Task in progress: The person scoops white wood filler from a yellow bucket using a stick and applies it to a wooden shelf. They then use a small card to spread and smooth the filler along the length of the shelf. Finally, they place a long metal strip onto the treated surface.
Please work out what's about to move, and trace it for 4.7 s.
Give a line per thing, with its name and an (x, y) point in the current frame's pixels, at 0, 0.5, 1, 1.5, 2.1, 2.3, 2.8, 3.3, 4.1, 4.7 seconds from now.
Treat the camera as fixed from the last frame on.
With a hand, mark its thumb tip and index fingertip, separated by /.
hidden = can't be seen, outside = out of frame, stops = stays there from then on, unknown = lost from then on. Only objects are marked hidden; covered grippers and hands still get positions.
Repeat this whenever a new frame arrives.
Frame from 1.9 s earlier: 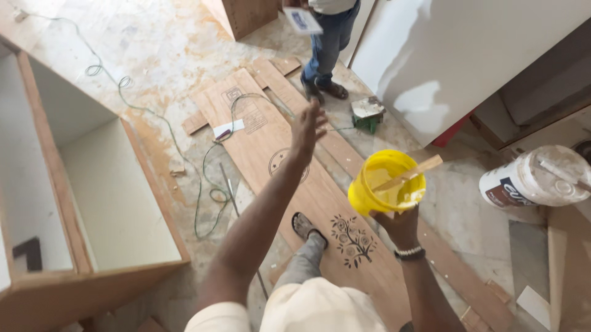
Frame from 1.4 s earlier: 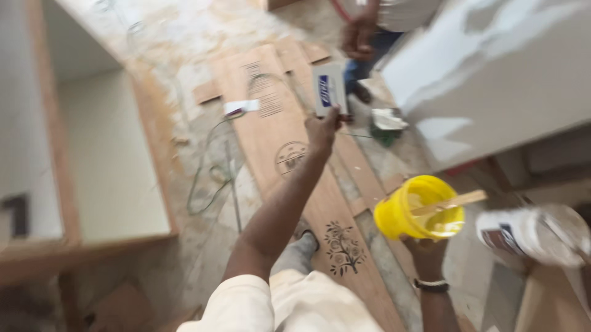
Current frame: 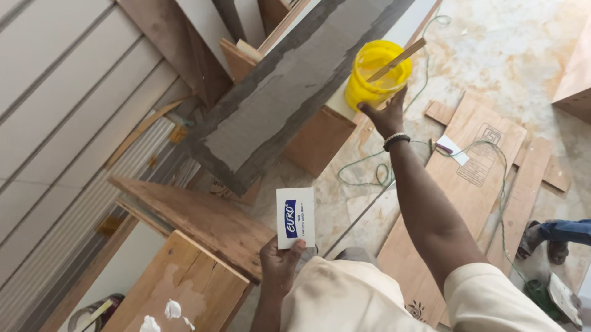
yellow bucket with wooden stick: (378, 75) (374, 42) (374, 42) (374, 42) hidden hidden hidden hidden hidden hidden
white spreader card with blue logo: (295, 218) (343, 224) (421, 316) outside outside outside outside outside outside outside
left hand: (301, 241)/(302, 235) (334, 240)/(336, 230) (398, 316)/(385, 303) outside outside outside outside outside outside outside
right hand: (354, 100)/(404, 65) (395, 169)/(386, 155) (399, 283)/(395, 276) outside outside outside outside outside outside outside

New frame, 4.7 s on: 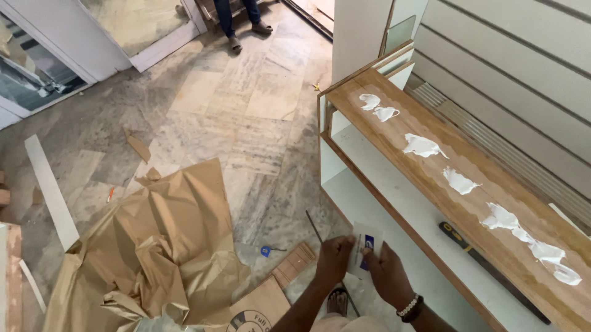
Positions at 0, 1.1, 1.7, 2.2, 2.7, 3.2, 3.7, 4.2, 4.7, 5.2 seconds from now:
white spreader card with blue logo: (366, 249) (377, 243) (478, 320) outside outside outside outside outside outside outside
left hand: (350, 238)/(352, 249) (335, 225)/(348, 233) (446, 306)/(448, 317) outside outside outside outside outside outside outside
right hand: (367, 249)/(366, 253) (377, 242)/(391, 218) (478, 326)/(480, 316) outside outside outside outside outside outside outside

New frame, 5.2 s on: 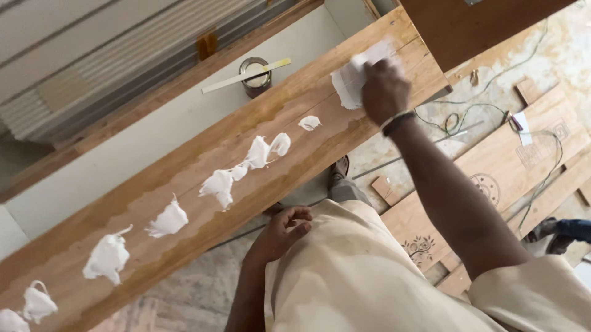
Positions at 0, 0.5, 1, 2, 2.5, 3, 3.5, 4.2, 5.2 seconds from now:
white spreader card with blue logo: (364, 65) (304, 109) (310, 100) (346, 113) (398, 112) (444, 102) (473, 60) (528, 45) (402, 64)
left hand: (308, 225)/(307, 211) (282, 239)/(286, 222) (295, 230)/(292, 218) (312, 191)/(304, 185) (358, 163)/(347, 154) (393, 137)/(379, 134) (396, 137)/(388, 131) (400, 156)/(395, 144) (407, 133)/(396, 127)
right hand: (371, 80)/(366, 67) (310, 129)/(303, 115) (331, 101)/(313, 94) (366, 107)/(348, 105) (412, 103)/(395, 102) (465, 92)/(441, 89) (496, 57)/(475, 49) (534, 60)/(550, 16) (417, 60)/(409, 50)

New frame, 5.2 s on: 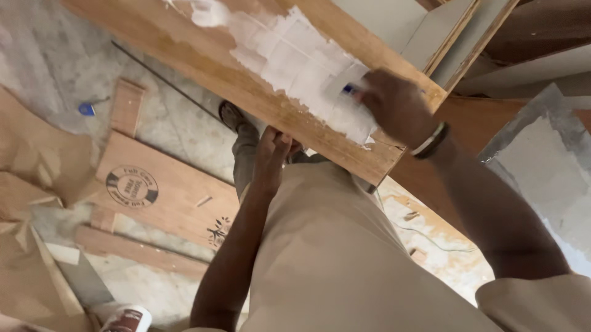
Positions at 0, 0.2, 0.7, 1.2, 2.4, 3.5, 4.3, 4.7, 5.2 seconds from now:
white spreader card with blue logo: (347, 89) (352, 116) (378, 75) (401, 65) (232, 11) (229, 9) (256, 44) (227, 73) (193, 39)
left hand: (286, 136)/(292, 128) (291, 133)/(294, 121) (294, 134)/(295, 124) (298, 135)/(299, 123) (234, 105)/(236, 112) (130, 56)/(163, 60) (122, 39)/(163, 52) (117, 40)/(157, 49) (127, 76)/(160, 69)
right hand: (356, 100)/(364, 88) (360, 113)/(365, 100) (386, 74)/(393, 63) (409, 66)/(416, 58) (254, 22)/(246, 7) (244, 36)/(235, 8) (270, 66)/(258, 45) (239, 86)/(228, 66) (213, 40)/(186, 34)

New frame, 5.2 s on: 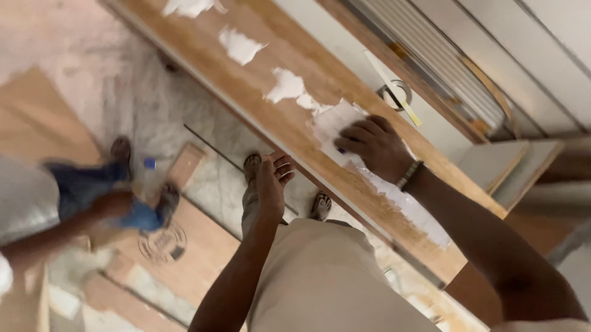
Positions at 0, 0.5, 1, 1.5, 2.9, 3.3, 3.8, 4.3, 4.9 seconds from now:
white spreader card with blue logo: (340, 146) (353, 141) (379, 155) (442, 203) (308, 66) (305, 61) (302, 51) (314, 77) (302, 104)
left hand: (264, 158)/(283, 153) (303, 182)/(318, 176) (315, 181)/(327, 177) (314, 178)/(333, 173) (222, 153)/(245, 153) (207, 118)/(230, 124) (205, 102)/(229, 107) (215, 92)/(237, 102) (220, 89)/(244, 98)
right hand: (355, 149)/(338, 142) (371, 142)/(353, 138) (398, 155)/(380, 154) (450, 203)/(435, 197) (315, 75)/(305, 61) (318, 78)/(309, 59) (313, 65)/(303, 48) (323, 95)/(318, 74) (313, 118)/(306, 96)

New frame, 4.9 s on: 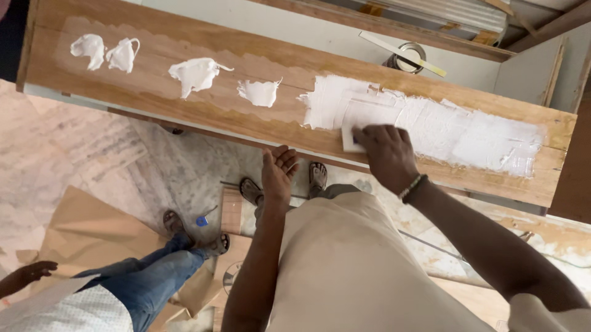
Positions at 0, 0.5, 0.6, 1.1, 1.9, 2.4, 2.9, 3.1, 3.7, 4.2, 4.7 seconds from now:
white spreader card with blue logo: (355, 138) (349, 134) (350, 139) (341, 116) (277, 83) (281, 98) (294, 93) (282, 126) (271, 118) (272, 120) (321, 99)
left hand: (264, 153)/(286, 148) (267, 154)/(289, 149) (268, 152)/(290, 148) (265, 153)/(286, 147) (208, 146)/(231, 144) (203, 132)/(230, 134) (197, 131)/(227, 128) (196, 131)/(227, 126) (205, 130)/(235, 127) (207, 126)/(235, 123) (212, 123)/(241, 127)
right hand: (370, 146)/(355, 130) (360, 154)/(345, 128) (371, 153)/(353, 132) (365, 127)/(346, 109) (294, 96)/(278, 80) (293, 116)/(281, 87) (308, 106)/(298, 86) (297, 138)/(286, 118) (288, 128)/(273, 105) (282, 141)/(272, 110) (332, 108)/(349, 68)

